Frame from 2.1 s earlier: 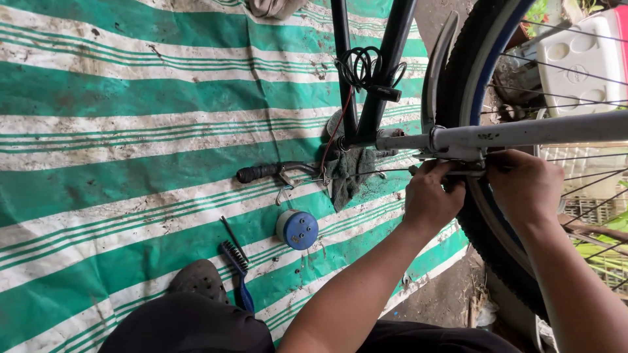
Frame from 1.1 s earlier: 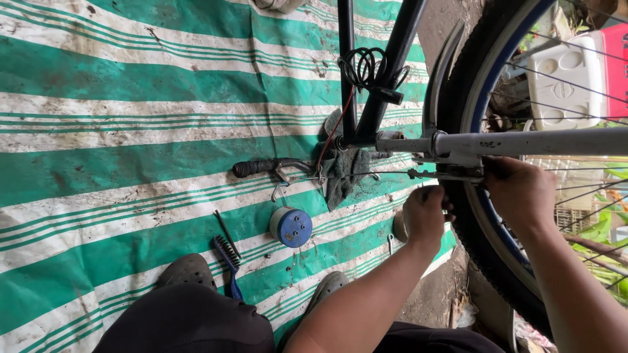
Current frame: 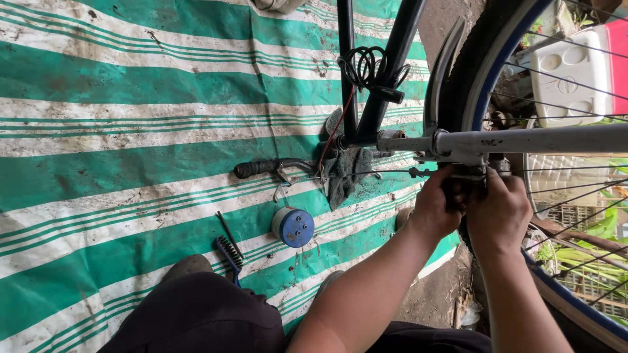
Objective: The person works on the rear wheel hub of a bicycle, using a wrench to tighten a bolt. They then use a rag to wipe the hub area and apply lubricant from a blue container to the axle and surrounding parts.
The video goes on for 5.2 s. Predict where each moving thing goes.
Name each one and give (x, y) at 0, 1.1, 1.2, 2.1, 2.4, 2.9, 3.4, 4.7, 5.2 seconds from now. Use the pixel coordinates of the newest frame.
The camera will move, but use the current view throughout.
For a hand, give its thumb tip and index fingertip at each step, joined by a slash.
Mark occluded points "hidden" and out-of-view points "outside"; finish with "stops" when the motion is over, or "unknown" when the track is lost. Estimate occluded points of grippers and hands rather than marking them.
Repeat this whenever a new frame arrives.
bicycle wheel with grey fork: (549, 140) (549, 140) (549, 140) (542, 136) (565, 137) outside (588, 199) (592, 215) (549, 222)
metal brake arm: (459, 176) (454, 173) (454, 173) (451, 173) (452, 173) (441, 171) (405, 159) (417, 156) (415, 156)
black brake pad: (465, 194) (470, 185) (474, 183) (472, 180) (468, 181) hidden hidden hidden hidden
left hand: (447, 168)/(453, 174) (444, 165)/(447, 172) (438, 164)/(446, 171) (444, 166)/(434, 191) (446, 165)/(429, 175) (432, 167)/(424, 172) (410, 150)/(400, 151) (421, 150)/(409, 148) (393, 157)/(381, 153)
right hand: (479, 188)/(487, 166) (474, 183)/(473, 165) (473, 185)/(472, 168) (464, 181)/(468, 165) (459, 180)/(462, 170) (425, 206)/(416, 198) (420, 164)/(398, 157) (437, 160)/(416, 154) (438, 162)/(417, 158)

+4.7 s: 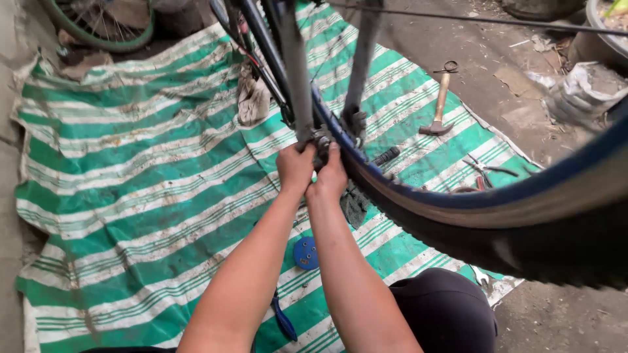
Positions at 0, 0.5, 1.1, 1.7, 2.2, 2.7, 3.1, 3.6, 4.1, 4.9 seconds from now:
bicycle wheel with grey fork: (451, 88) (348, 135) (275, 139) stops
metal brake arm: (322, 149) (342, 148) (340, 144) (336, 141) (336, 141) (339, 142) (354, 143) (352, 145) (352, 144) (342, 147)
left hand: (311, 145)/(313, 148) (300, 161)/(305, 163) (315, 244)/(316, 233) (320, 241)/(321, 235) (313, 237)/(316, 229) (312, 171)/(313, 166) (334, 148)/(331, 150) (337, 144)/(334, 149) (330, 147)/(335, 152) (321, 226)/(323, 215)
right hand: (335, 141)/(333, 146) (354, 140)/(353, 147) (352, 141)/(348, 142) (348, 139)/(344, 141) (347, 139)/(344, 140) (351, 136)/(350, 141) (366, 139)/(361, 146) (361, 141)/(356, 148) (361, 141)/(355, 147) (356, 144)/(348, 147)

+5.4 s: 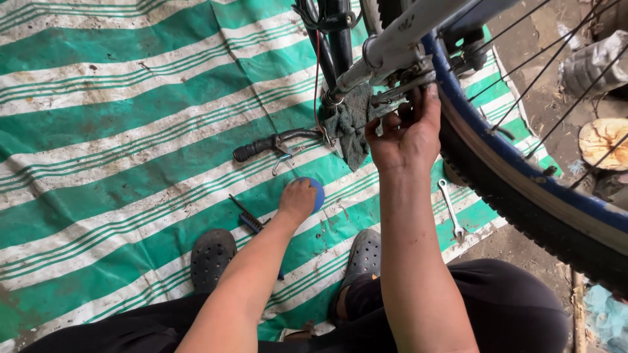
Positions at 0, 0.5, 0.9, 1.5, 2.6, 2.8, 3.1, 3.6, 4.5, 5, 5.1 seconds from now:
bicycle wheel with grey fork: (530, 88) (530, 88) (530, 88) (530, 88) (530, 88) (557, 76) (552, 59) (535, 37) (544, 71) (518, 138) (524, 159)
metal brake arm: (405, 87) (405, 83) (417, 78) (416, 83) (418, 85) (419, 86) (420, 83) (429, 89) (428, 95) (415, 99) (416, 94)
left hand: (312, 192)/(310, 194) (321, 140)/(319, 142) (401, 75)/(374, 73) (397, 76)/(374, 70) (394, 81)/(367, 62) (398, 81)/(373, 58) (399, 81)/(372, 49) (410, 88)/(363, 61) (412, 90)/(365, 59) (326, 148)/(328, 125) (298, 179)/(308, 168)
right hand: (438, 80)/(418, 85) (438, 79)/(419, 82) (432, 81)/(421, 82) (432, 88)/(421, 89) (430, 90)/(418, 97) (416, 110)/(436, 105) (441, 88)/(448, 79) (440, 90)/(443, 107) (437, 94)/(443, 114) (444, 83)/(446, 100) (446, 84)/(452, 99)

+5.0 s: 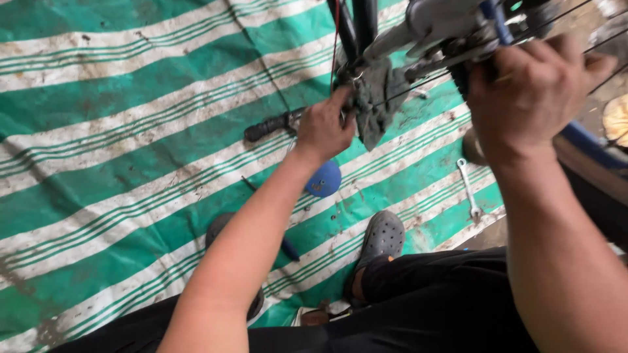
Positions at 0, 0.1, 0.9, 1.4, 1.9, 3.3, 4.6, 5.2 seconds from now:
bicycle wheel with grey fork: (579, 98) (585, 121) (583, 131) (607, 111) (616, 31) (602, 53) hidden (604, 57)
metal brake arm: (453, 59) (455, 53) (450, 51) (455, 50) (467, 51) (446, 61) hidden (446, 58)
left hand: (348, 116)/(352, 91) (317, 150)/(326, 137) (331, 147)/(334, 136) (406, 63)/(394, 32) (442, 50)/(425, 44) (404, 64)/(394, 58) (302, 208)/(301, 207) (394, 124)/(397, 116)
right hand: (488, 40)/(489, 59) (489, 41)/(496, 58) (485, 43)/(495, 47) (482, 44)/(492, 55) (476, 37)/(489, 65) (470, 41)/(479, 67) unknown

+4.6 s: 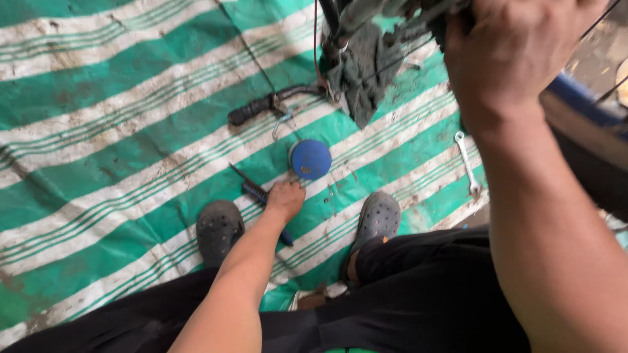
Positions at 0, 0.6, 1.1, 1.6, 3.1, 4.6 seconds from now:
bicycle wheel with grey fork: hidden (623, 12) (618, 18) (617, 19) (614, 28) (624, 24)
left hand: (298, 194)/(298, 194) (384, 103)/(386, 94) (406, 34)/(402, 22) (422, 24)/(400, 8) (416, 39)/(392, 2) (421, 30)/(373, 11)

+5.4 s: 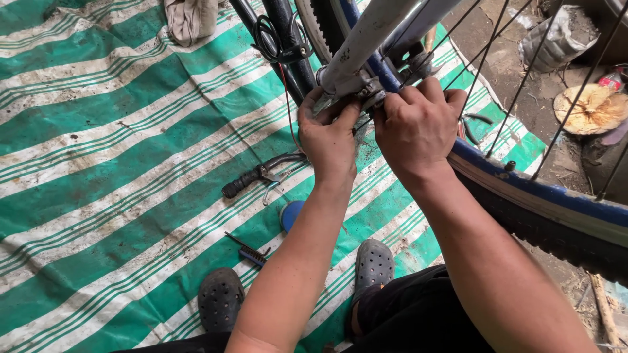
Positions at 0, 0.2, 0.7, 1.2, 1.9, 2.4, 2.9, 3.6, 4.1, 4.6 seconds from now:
bicycle wheel with grey fork: (496, 83) (496, 86) (497, 82) (500, 76) (505, 78) (501, 81) (504, 79) (491, 68) (500, 70) (503, 75)
left hand: (359, 93)/(321, 85) (358, 92)/(323, 89) (352, 92)/(330, 96) (353, 93)/(332, 89) (357, 93)/(331, 71) (353, 93)/(325, 80) (347, 97)/(319, 81) (364, 110)/(325, 86) (364, 105)/(328, 80) (360, 102)/(321, 77)

